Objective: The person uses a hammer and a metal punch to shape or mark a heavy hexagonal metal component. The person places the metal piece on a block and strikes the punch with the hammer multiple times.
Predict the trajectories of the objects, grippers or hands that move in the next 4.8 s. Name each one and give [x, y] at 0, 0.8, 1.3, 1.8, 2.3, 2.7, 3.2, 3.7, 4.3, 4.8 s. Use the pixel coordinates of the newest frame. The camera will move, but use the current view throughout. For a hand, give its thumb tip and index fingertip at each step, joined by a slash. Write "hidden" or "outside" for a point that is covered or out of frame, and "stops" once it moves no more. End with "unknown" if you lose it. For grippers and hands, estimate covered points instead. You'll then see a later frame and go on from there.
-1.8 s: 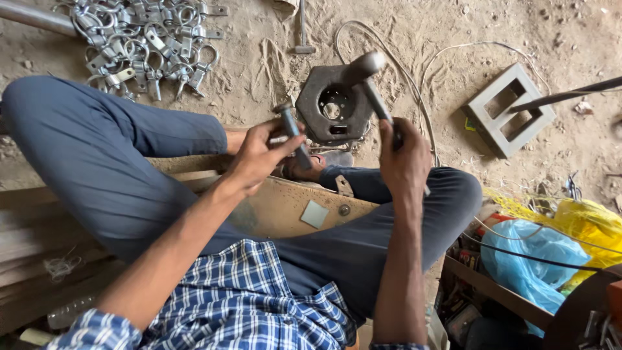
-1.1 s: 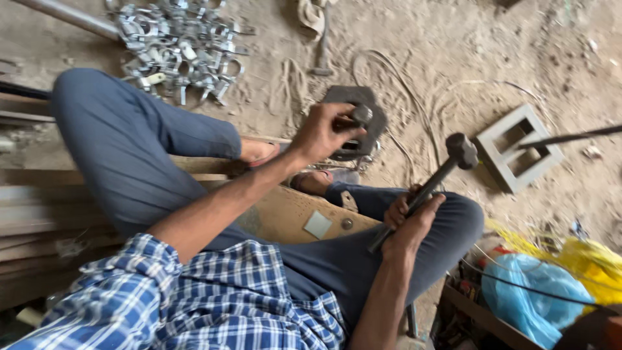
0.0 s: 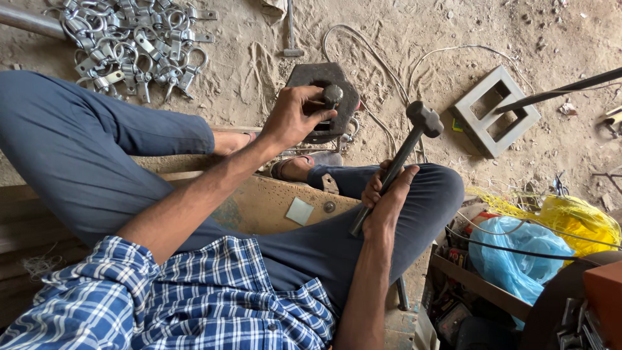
small sledge hammer with dark handle: [403, 154] [400, 152] [396, 147] [427, 143] [425, 130] [367, 129] [339, 141] [368, 145] [407, 166] [475, 145]
bolt-shaped metal punch: [329, 98] [329, 101] [335, 107] [331, 111] [329, 103] [323, 101] [314, 115] [321, 114] stops
left hand: [335, 115]/[332, 102] [334, 119]/[330, 103] [336, 121]/[339, 107] [334, 126]/[332, 105] [334, 121]/[328, 101] [331, 123]/[324, 107] [329, 132]/[323, 112] stops
right hand: [417, 171]/[380, 169] [414, 167]/[379, 168] [399, 161]/[375, 162] [402, 180]/[435, 154] [398, 176]/[434, 142] [366, 160]/[374, 125] [340, 173]/[348, 143] [350, 176]/[362, 147] [365, 180]/[376, 157] [419, 192]/[471, 170]

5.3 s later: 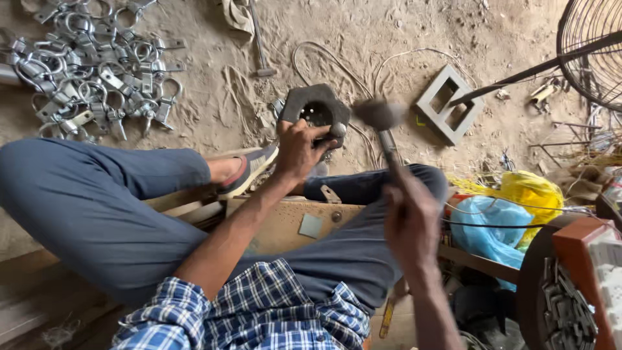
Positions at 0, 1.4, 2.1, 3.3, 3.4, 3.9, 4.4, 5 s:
small sledge hammer with dark handle: [391, 154] [372, 190] [382, 186] [384, 186] [384, 185] [384, 184] [383, 183] [374, 181]
bolt-shaped metal punch: [333, 132] [330, 131] [296, 137] [274, 241] stops
small metal bracket with a hole: hidden hidden [321, 142] [324, 140] [324, 139] [318, 124] [321, 129] [318, 138]
left hand: [338, 145]/[330, 130] [348, 135]/[347, 122] [276, 101]/[281, 123] [329, 149]/[322, 135] [328, 152]/[322, 139] [333, 128]/[330, 120] [327, 136]/[327, 124] [325, 159]/[322, 132]
right hand: [392, 184]/[396, 161] [362, 209]/[380, 182] [375, 202]/[389, 180] [379, 200]/[393, 179] [379, 199]/[392, 179] [379, 199]/[392, 179] [378, 198]/[392, 178] [367, 202]/[383, 174]

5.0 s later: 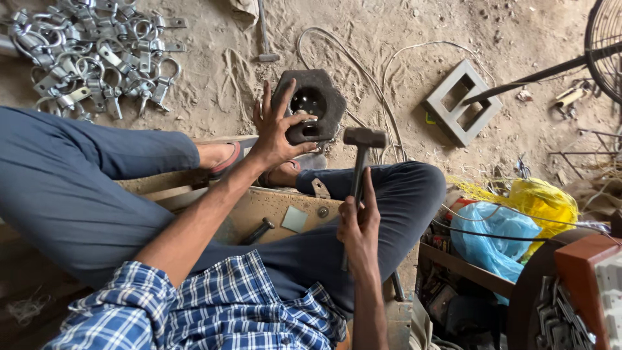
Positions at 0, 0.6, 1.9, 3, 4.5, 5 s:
small sledge hammer with dark handle: [359, 177] [327, 151] [356, 125] [345, 137] [346, 72] [348, 57]
small metal bracket with a hole: [309, 128] [309, 130] [310, 127] [309, 129] [313, 76] [311, 76]
left hand: [315, 151]/[314, 123] [312, 149]/[308, 123] [311, 147]/[302, 125] [311, 149]/[301, 114] [307, 101]/[306, 74] [306, 100]/[304, 72]
right hand: [349, 198]/[370, 171] [332, 179]/[331, 144] [353, 170]/[364, 137] [345, 173]/[355, 137] [347, 93]/[344, 61] [354, 73]/[345, 42]

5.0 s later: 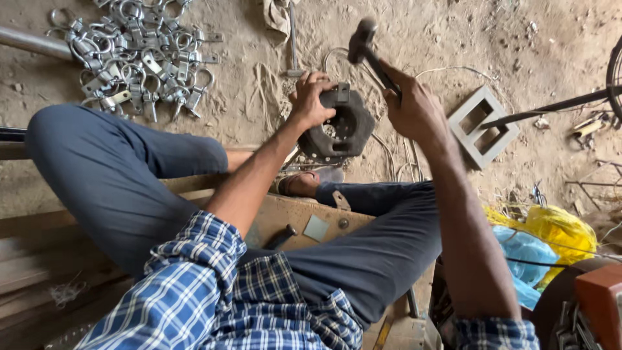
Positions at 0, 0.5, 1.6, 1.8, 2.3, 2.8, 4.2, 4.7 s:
small sledge hammer with dark handle: [386, 78] [368, 90] [366, 103] [367, 103] [359, 105] [360, 121] [374, 112] [354, 128]
right hand: [390, 93]/[384, 64] [377, 112]/[372, 85] [370, 124]/[366, 93] [371, 120]/[369, 88] [365, 126]/[362, 93] [363, 148]/[369, 117] [369, 146]/[380, 120] [355, 151]/[363, 123]

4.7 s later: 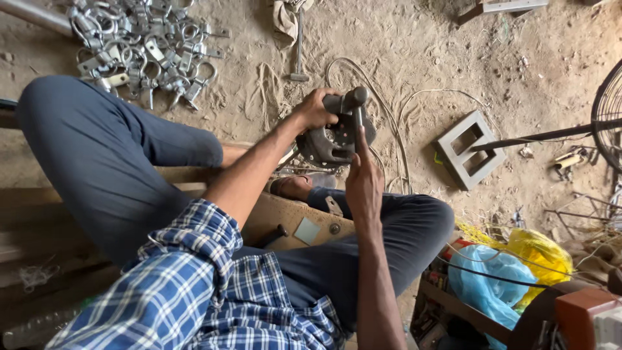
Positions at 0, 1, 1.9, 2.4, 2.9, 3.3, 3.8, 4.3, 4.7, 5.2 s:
small sledge hammer with dark handle: [359, 131] [372, 143] [371, 141] [360, 128] [356, 142] [348, 148] [345, 154] [347, 149] [346, 150] [345, 162]
small metal bracket with a hole: [335, 103] [335, 62] [335, 100] [337, 105] [335, 103] [311, 78] [284, 115] hidden hidden hidden
left hand: [335, 123]/[339, 98] [321, 68]/[329, 64] [335, 121]/[335, 76] [334, 123]/[338, 95] [341, 122]/[337, 93] [314, 79]/[314, 74] [285, 102]/[284, 103] outside [308, 135]/[299, 115] [308, 142]/[306, 126]
right hand: [357, 155]/[368, 127] [369, 166]/[378, 140] [368, 162]/[378, 138] [353, 153]/[363, 127] [354, 163]/[365, 140] [346, 171]/[357, 147] [343, 178]/[358, 148] [344, 177]/[356, 145] [342, 179]/[364, 144] [393, 147]/[383, 146]

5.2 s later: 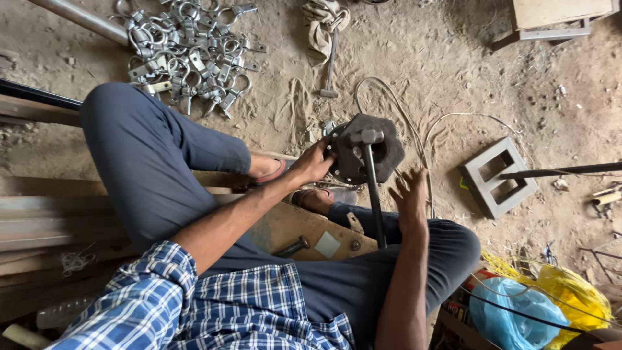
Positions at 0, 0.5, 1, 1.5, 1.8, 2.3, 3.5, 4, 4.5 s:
left hand: [335, 155]/[334, 139] [337, 173]/[335, 133] [338, 170]/[334, 135] [336, 169]/[336, 134] [344, 181]/[334, 134] [345, 184]/[334, 137] [339, 176]/[335, 134] [338, 159]/[339, 142] [341, 146]/[339, 134]
right hand: [421, 169]/[410, 167] [395, 171]/[387, 162] [391, 171]/[390, 163] [390, 171]/[395, 165] [384, 169]/[389, 159] [403, 170]/[405, 157] [403, 187]/[409, 174] [412, 167]/[400, 157] [397, 160]/[404, 148]

